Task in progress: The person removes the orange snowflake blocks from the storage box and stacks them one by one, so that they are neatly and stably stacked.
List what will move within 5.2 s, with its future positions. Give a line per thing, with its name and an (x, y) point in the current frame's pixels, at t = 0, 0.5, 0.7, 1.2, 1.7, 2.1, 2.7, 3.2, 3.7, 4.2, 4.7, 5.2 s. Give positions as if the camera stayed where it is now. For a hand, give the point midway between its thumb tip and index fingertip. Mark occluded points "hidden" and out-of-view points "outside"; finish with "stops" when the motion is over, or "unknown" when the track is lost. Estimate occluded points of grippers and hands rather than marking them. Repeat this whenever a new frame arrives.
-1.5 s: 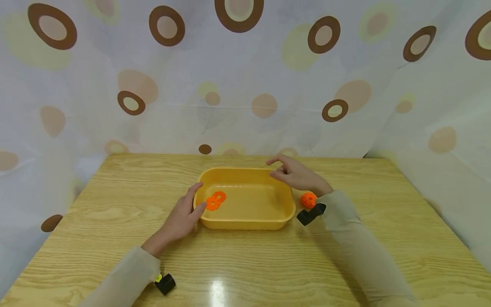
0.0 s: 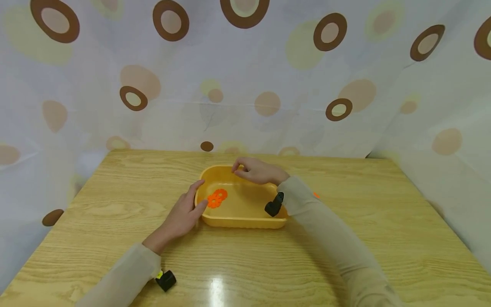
orange snowflake block: (221, 194) (221, 194) (221, 194) (220, 194) (222, 194) (227, 194) (231, 193) (232, 190) (235, 180) (248, 175) (259, 173) (280, 169)
right hand: (240, 172) (231, 185) (229, 189) (228, 193) (229, 194) (234, 194) (240, 193) (238, 188) (240, 178) (252, 174) (266, 173) (284, 169)

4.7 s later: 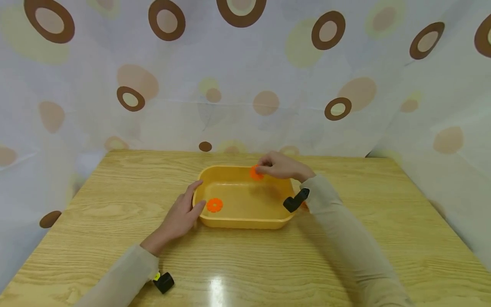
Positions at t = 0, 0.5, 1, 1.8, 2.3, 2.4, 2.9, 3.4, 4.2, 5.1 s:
orange snowflake block: (257, 173) (279, 170) (297, 173) (310, 190) (311, 197) stops
right hand: (264, 173) (283, 169) (302, 173) (317, 190) (321, 196) (321, 196) (320, 193) (316, 192) (314, 189) (310, 176)

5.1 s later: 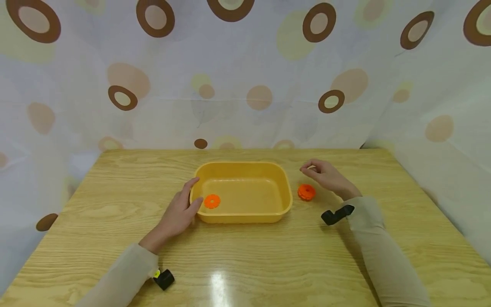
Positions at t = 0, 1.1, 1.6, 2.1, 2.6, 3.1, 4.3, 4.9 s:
right hand: (305, 170) (274, 168) (258, 169) (240, 175) (232, 177) (225, 178) (218, 198) (220, 198)

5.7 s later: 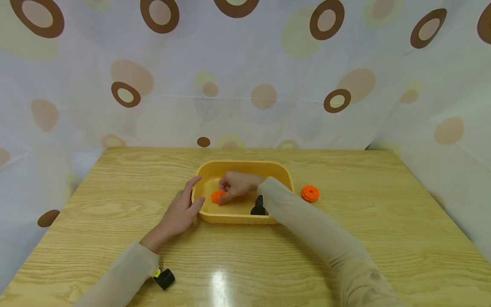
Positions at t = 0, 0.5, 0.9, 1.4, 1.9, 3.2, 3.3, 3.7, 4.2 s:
orange snowflake block: (219, 197) (221, 190) (222, 183) (234, 176) (253, 170) (307, 173) (309, 181) (310, 189) (311, 189)
right hand: (229, 198) (229, 186) (230, 177) (244, 171) (262, 166) (313, 172) (314, 177) (317, 184) (317, 184)

